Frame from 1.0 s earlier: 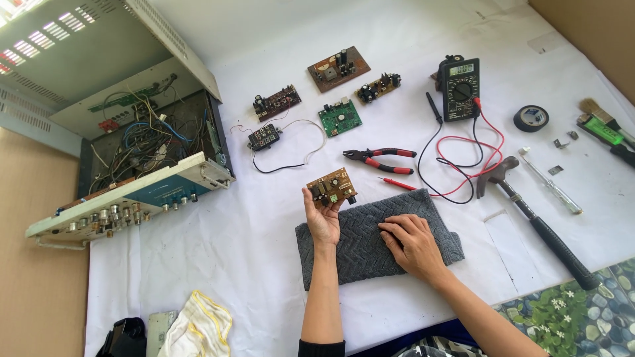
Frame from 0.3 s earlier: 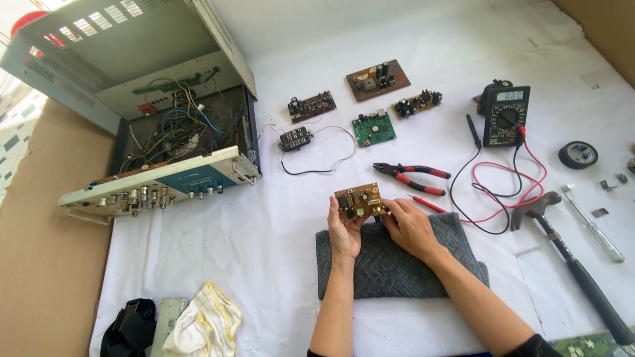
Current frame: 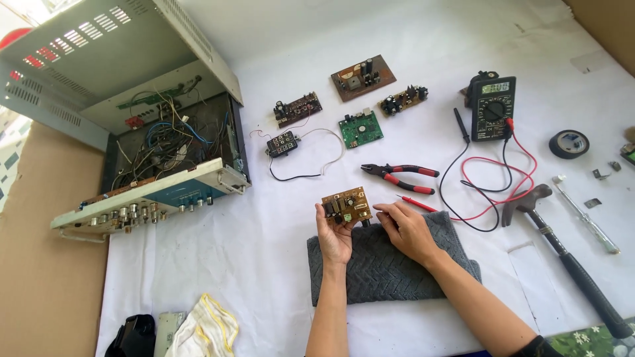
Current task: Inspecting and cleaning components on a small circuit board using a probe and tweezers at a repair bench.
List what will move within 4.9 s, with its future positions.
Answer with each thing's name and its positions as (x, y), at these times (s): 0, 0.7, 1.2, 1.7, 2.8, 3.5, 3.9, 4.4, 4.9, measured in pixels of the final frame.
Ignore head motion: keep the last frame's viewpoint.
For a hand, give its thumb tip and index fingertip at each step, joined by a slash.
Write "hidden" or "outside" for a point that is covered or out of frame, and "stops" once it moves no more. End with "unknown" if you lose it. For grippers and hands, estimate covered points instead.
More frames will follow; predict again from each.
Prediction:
small tan circuit board with knob and green connector: (346, 207) (352, 209) (342, 210) (371, 254) (383, 256) (376, 252) (377, 256) (383, 253) (367, 233)
left hand: (317, 205)/(334, 195) (326, 206)/(337, 201) (316, 209)/(325, 209) (344, 248)/(356, 241) (370, 259)/(362, 247) (358, 253)/(354, 248) (358, 254)/(354, 248) (370, 250)/(363, 242) (346, 232)/(346, 227)
right hand: (381, 215)/(374, 207) (387, 214)/(381, 206) (391, 208)/(387, 199) (398, 203)/(393, 196) (396, 204)/(388, 200) stops

